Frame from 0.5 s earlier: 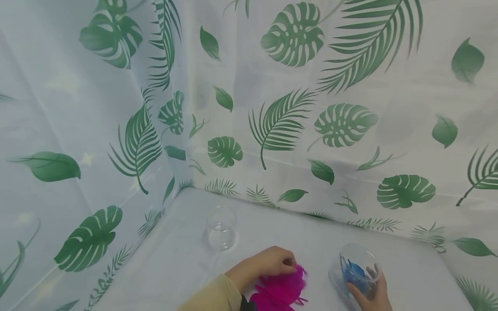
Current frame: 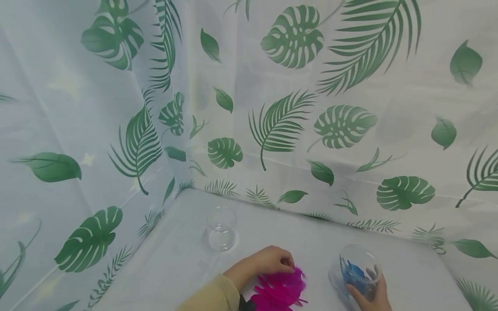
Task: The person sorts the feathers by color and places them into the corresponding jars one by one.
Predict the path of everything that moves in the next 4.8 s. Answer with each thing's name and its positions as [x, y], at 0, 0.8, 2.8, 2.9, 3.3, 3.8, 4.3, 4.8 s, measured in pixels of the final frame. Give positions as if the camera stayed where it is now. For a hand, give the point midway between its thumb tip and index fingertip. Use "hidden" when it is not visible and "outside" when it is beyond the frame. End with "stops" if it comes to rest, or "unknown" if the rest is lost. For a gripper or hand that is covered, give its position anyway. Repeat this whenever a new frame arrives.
clear plastic jar: [222, 228] [222, 228] [230, 235] [230, 235] [230, 235] hidden hidden hidden
left hand: [301, 270] [280, 238] [234, 231] stops

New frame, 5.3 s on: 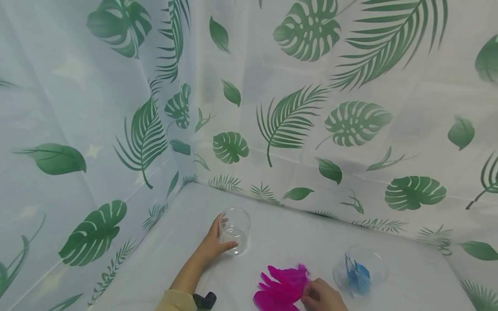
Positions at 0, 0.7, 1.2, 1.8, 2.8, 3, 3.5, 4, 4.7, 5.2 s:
slim pink feather: [291, 278] [294, 266] [282, 222] [238, 225] [240, 240] stops
pink feather: hidden hidden hidden hidden hidden hidden [290, 272] [289, 270] [290, 257] [280, 224]
right hand: [310, 297] [317, 275] [305, 228] [260, 223] [303, 235] [311, 259] [309, 272] [309, 268] [311, 256] [303, 223]

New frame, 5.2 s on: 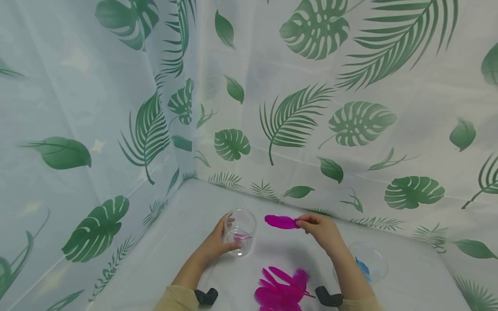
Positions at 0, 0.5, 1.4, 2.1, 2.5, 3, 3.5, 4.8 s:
pink feather: [282, 222] [251, 217] [259, 224] [242, 224] [244, 231] stops
right hand: [304, 221] [275, 213] [280, 223] [259, 213] [252, 219] [273, 212] [310, 265] [312, 279]

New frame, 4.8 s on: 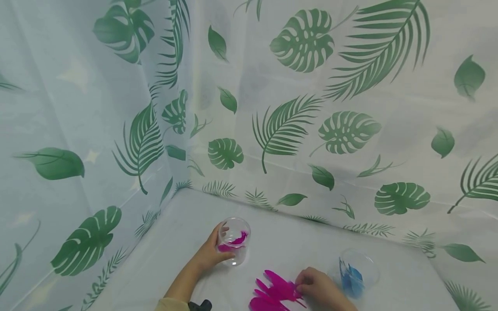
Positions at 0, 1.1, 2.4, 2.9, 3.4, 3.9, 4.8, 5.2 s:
broad fluffy pink feather: [283, 291] [284, 278] [282, 245] [260, 224] [237, 233] [234, 243] stops
right hand: [306, 286] [307, 270] [306, 238] [285, 217] [258, 223] [249, 231] [301, 289] [304, 295]

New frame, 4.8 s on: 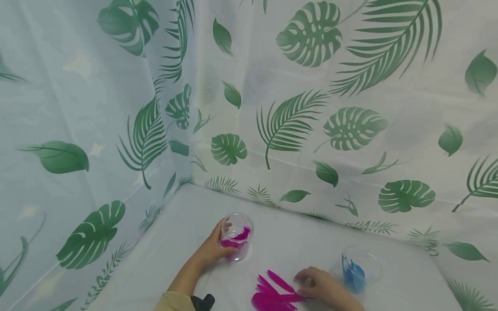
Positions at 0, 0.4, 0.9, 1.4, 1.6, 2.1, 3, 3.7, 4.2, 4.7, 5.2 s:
long narrow pink feather: [281, 282] [281, 283] [281, 281] [284, 265] [285, 255] [271, 220] [235, 237] hidden hidden hidden hidden
right hand: [303, 285] [307, 292] [307, 286] [309, 274] [311, 264] [299, 227] [252, 232] [296, 239] [316, 287] stops

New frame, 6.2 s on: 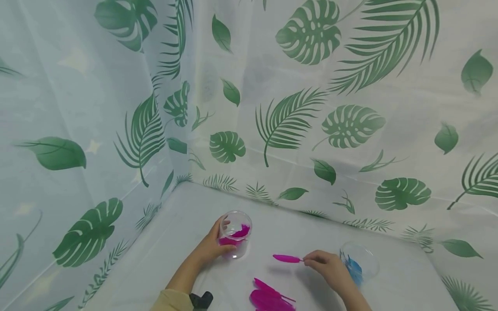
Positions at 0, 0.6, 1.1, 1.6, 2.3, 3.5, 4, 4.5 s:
small pink feather: [287, 258] [267, 215] [237, 232] hidden hidden hidden hidden hidden
right hand: [312, 260] [293, 217] [255, 227] [274, 228] [301, 285] [299, 292] [300, 292] [300, 287]

